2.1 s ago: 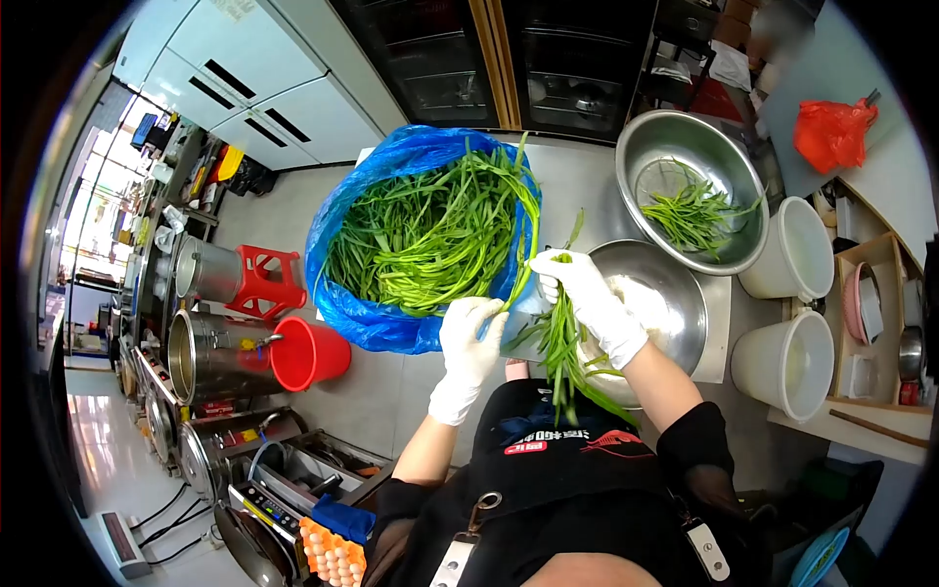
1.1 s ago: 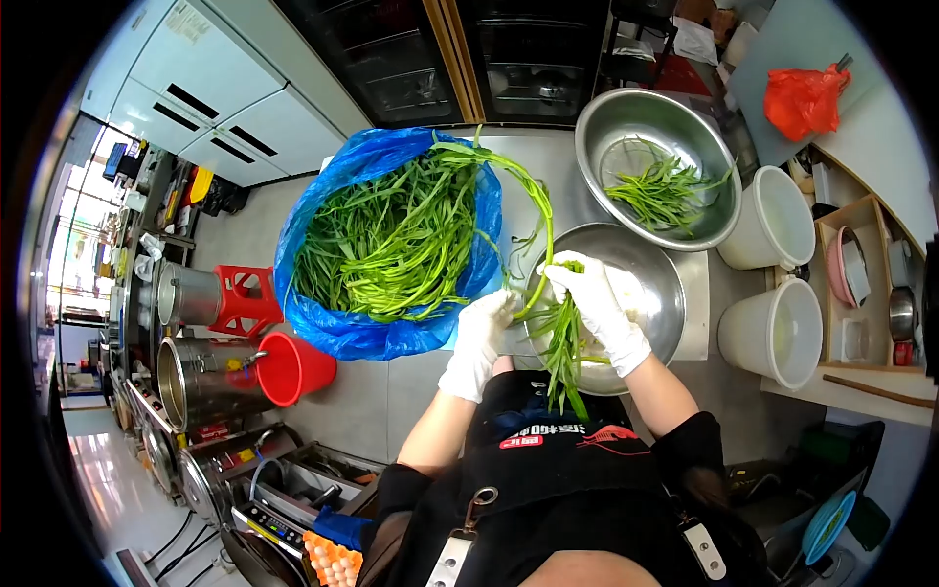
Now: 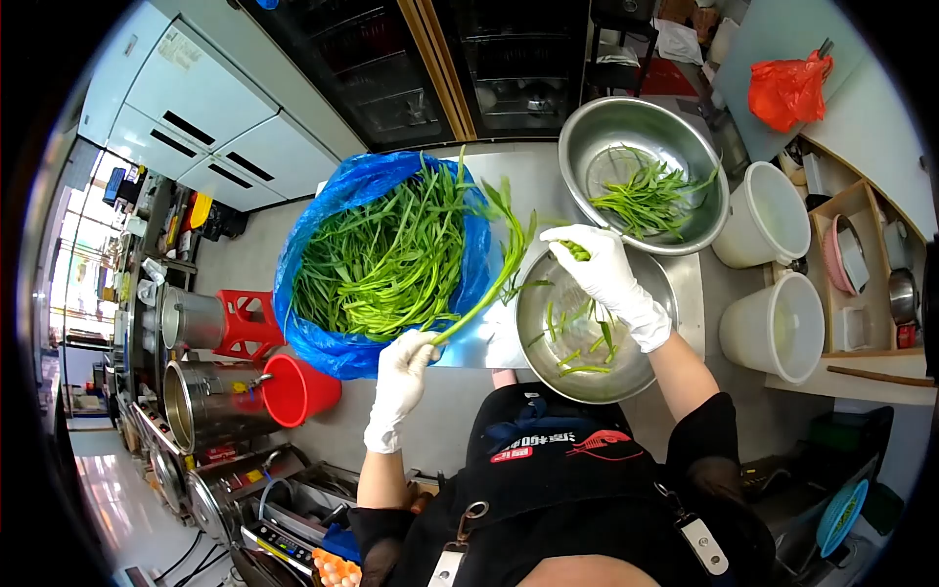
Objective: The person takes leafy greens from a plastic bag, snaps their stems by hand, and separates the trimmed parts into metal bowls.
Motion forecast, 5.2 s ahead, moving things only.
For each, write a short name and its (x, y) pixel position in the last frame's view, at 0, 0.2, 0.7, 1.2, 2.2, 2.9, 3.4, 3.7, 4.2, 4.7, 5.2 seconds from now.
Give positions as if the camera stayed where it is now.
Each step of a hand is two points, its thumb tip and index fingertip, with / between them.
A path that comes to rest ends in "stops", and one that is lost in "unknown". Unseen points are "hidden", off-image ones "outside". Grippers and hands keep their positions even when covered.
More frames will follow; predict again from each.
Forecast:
bunch of trimmed leafy greens: (578, 261) (556, 255) (542, 272) (540, 284) (561, 313) (521, 303) (668, 255) (665, 263) (612, 284) (592, 296) (592, 279)
long leafy green stalk: (502, 276) (481, 296) (462, 294) (469, 283) (481, 271) (477, 293) hidden hidden hidden hidden hidden
left hand: (432, 346)/(438, 337) (418, 344)/(428, 342) (402, 337)/(415, 333) (413, 324)/(428, 328) (429, 306)/(443, 319) (465, 304)/(482, 289) (548, 340)/(554, 329) (548, 320)/(544, 310) (564, 279)/(568, 266) (554, 282)/(548, 277) (507, 255)/(516, 255)
right hand: (553, 249)/(546, 237) (534, 260)/(527, 250) (513, 269)/(509, 259) (519, 267)/(518, 250) (546, 237)/(536, 239) (495, 292)/(488, 284) (714, 200)/(703, 192) (700, 218)/(691, 208) (616, 249)/(604, 246) (581, 243)/(566, 242) (617, 222)/(601, 215)

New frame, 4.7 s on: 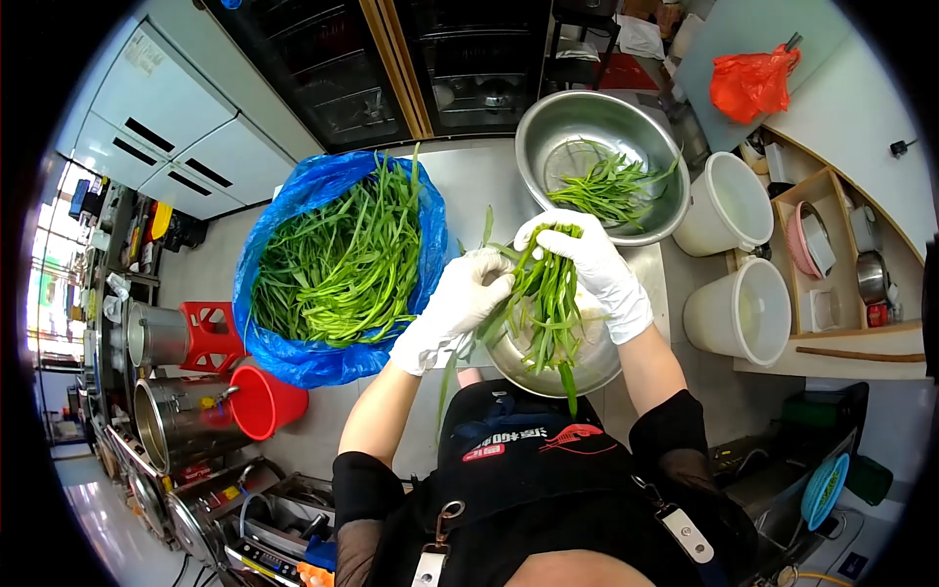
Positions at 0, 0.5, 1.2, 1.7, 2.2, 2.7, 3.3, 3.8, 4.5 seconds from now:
bunch of trimmed leafy greens: (552, 291) (551, 274) (543, 276) (680, 143) (613, 184) (609, 195) stops
bunch of leafy green shoots: hidden hidden hidden hidden hidden hidden (326, 288) (348, 272) (416, 248)
left hand: (513, 278)/(507, 273) (464, 253)/(473, 253) (534, 209)/(531, 191) (378, 299)/(374, 280) (292, 311)/(286, 305) (305, 297)/(309, 291) (289, 298)/(267, 252) (311, 290)/(309, 274) (353, 297)/(355, 295)
right hand: (539, 237)/(524, 237) (575, 214)/(559, 208) (548, 199)/(537, 200) (615, 141)/(612, 137) (564, 206)/(564, 178) (475, 236)/(468, 216) (366, 277)/(359, 272) (392, 267)/(386, 266) (468, 187)/(459, 177)

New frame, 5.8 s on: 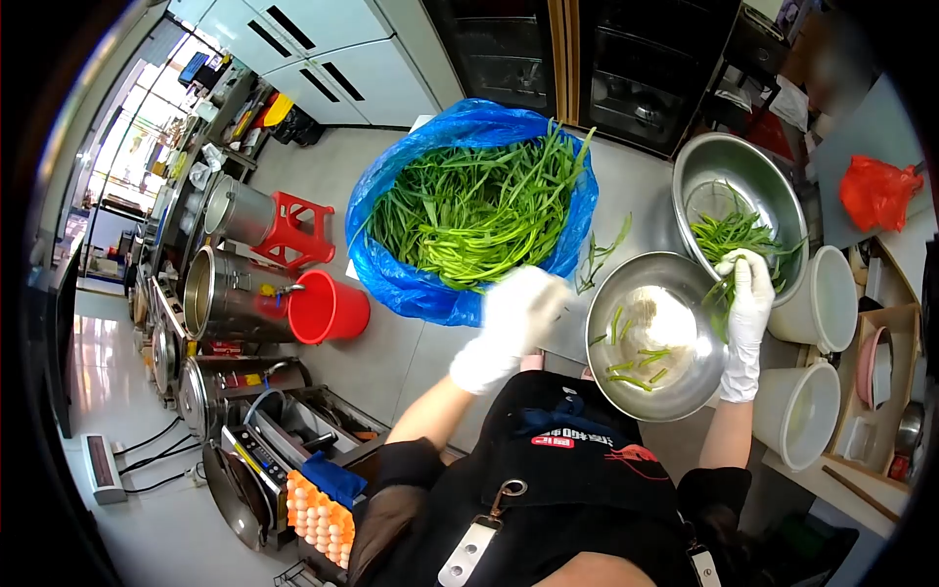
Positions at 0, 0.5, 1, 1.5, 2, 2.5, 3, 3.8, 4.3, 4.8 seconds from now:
bunch of leafy green shoots: (725, 293) (611, 274) (615, 235) (644, 249) (661, 282) (703, 284) (659, 301) (674, 341) (726, 313) (690, 309)
long leafy green stalk: hidden (483, 279) (496, 266) (636, 175) (625, 221) (608, 219) (603, 239) (628, 275) hidden hidden
left hand: (568, 298)/(566, 292) (444, 276)/(444, 272) (463, 273)/(461, 265) (532, 257)/(530, 253) (572, 204)/(585, 192) (562, 224)/(569, 213) (564, 245)/(559, 241) (624, 278)/(627, 287) (508, 252)/(507, 245) (444, 251)/(439, 224)
right hand: (740, 258)/(731, 255) (533, 272)/(527, 259) (543, 268)/(530, 252) (667, 221)/(663, 213) (654, 234)/(650, 231) (633, 237)/(637, 233) (647, 235)/(641, 233) (681, 263)/(678, 255) (757, 267)/(747, 262) (706, 253)/(696, 254)

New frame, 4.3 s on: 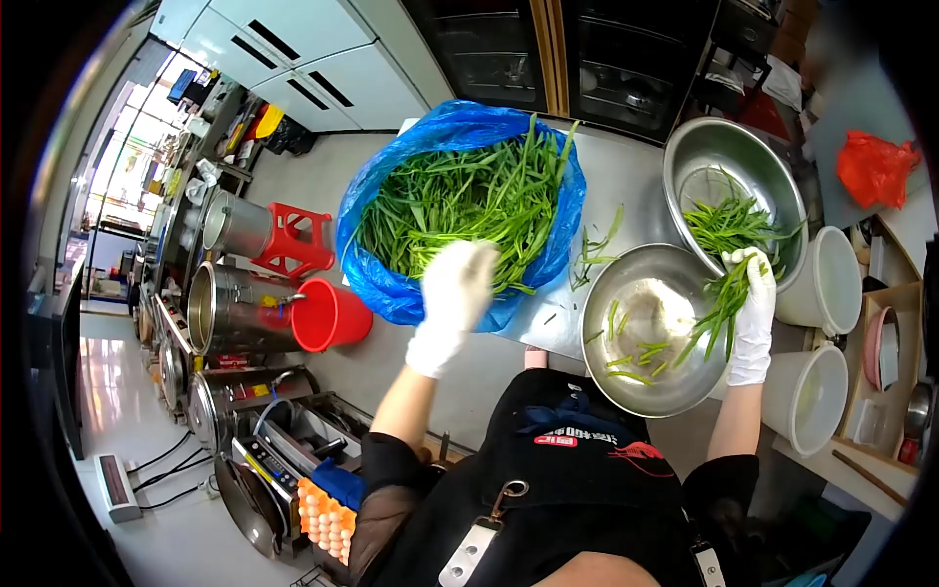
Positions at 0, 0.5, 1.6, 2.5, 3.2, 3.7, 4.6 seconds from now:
bunch of leafy green shoots: (723, 305) (684, 303) (671, 311) (618, 313) (636, 277) (639, 269) (626, 234)
long leafy green stalk: hidden (461, 235) (434, 168) (468, 199) (491, 219) (501, 223) (518, 257)
left hand: (493, 257)/(491, 249) (433, 257)/(426, 231) (374, 243)/(375, 238) (398, 261)/(406, 263) (426, 275)/(430, 267) (444, 275)/(447, 264) (504, 272)/(513, 264)
right hand: (753, 256)/(743, 251) (698, 245)/(688, 246) (674, 241)/(662, 242) (573, 246)/(572, 249) (552, 230)/(556, 221) (550, 238)/(549, 227) (538, 263)/(527, 242)

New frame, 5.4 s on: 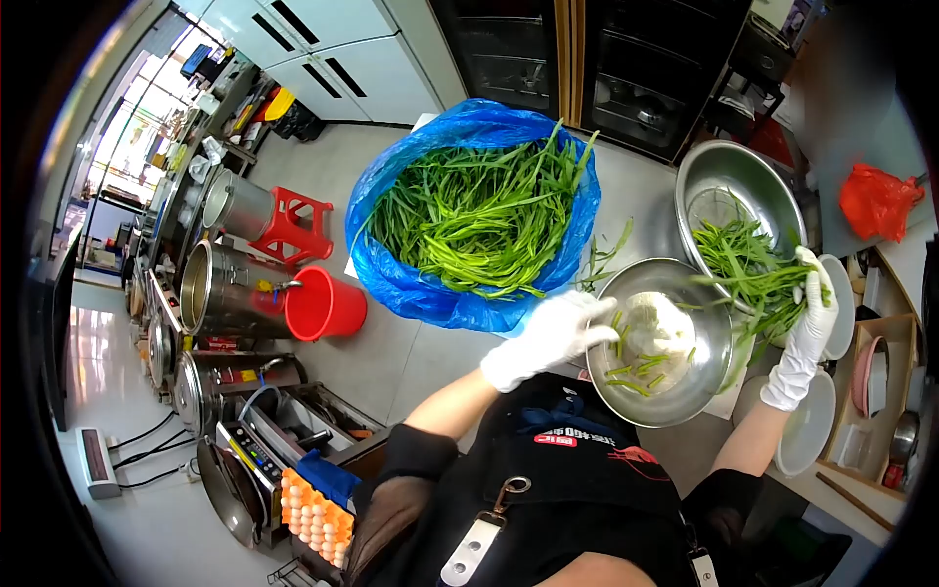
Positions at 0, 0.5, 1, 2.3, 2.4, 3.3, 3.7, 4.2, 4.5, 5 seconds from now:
bunch of leafy green shoots: (760, 286) (689, 296) (682, 313) (629, 307) (621, 310) (585, 284) (640, 272) (634, 262) (644, 254) (629, 249)
long leafy green stalk: hidden (484, 259) (503, 200) (489, 213) (497, 240) (494, 263) (514, 260) (523, 237) (544, 231) (549, 232)
left hand: (609, 331)/(611, 304) (454, 273)/(454, 269) (425, 232)/(426, 226) (396, 256)/(398, 246) (400, 263)/(403, 252) (425, 266)/(425, 252) (450, 268)/(454, 258) (463, 270)/(464, 269) (495, 265)/(500, 266) (505, 274)/(510, 283)
right hand: (811, 268)/(804, 253) (735, 244)/(724, 241) (722, 243)/(712, 243) (606, 235)/(604, 228) (597, 234)/(592, 228) (549, 280)/(549, 265) (574, 267)/(572, 248) (661, 207)/(659, 196) (568, 276)/(561, 248) (547, 281)/(532, 254)

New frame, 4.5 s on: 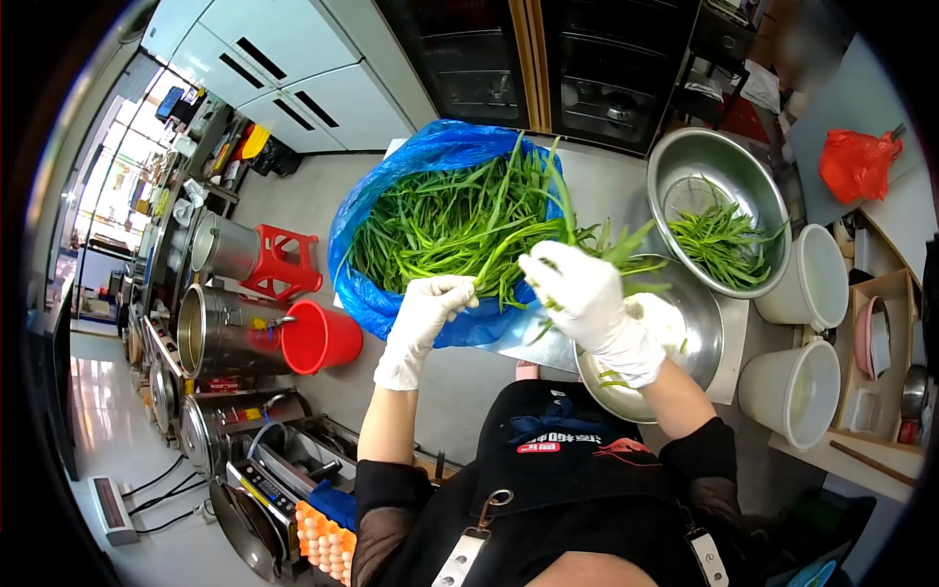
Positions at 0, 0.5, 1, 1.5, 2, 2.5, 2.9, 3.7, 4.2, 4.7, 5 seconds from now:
bunch of leafy green shoots: (613, 257) (599, 253) (595, 250) (606, 291) (637, 271) (620, 274) (604, 322) (641, 339) (813, 231) (717, 236) (735, 237)
long leafy green stalk: (514, 247) (519, 246) (505, 289) (542, 289) (545, 295) (532, 306) (533, 299) (585, 294) hidden hidden hidden
left hand: (471, 285)/(477, 285) (481, 293)/(488, 301) (497, 300)/(498, 313) (524, 295)/(524, 306) (540, 295)/(537, 311) (525, 309)/(516, 326) (489, 298)/(497, 300) (561, 306)/(574, 299) (624, 373)/(637, 342) (494, 300)/(484, 302) (510, 301)/(501, 304)
right hand: (541, 288)/(529, 261) (522, 295)/(504, 271) (526, 305)/(512, 285) (561, 285)/(556, 273) (565, 311)/(554, 283) (546, 318)/(551, 317) (570, 268)/(565, 261) (613, 288)/(607, 289) (767, 199)/(764, 189) (690, 237)/(697, 201) (657, 241)/(658, 215)

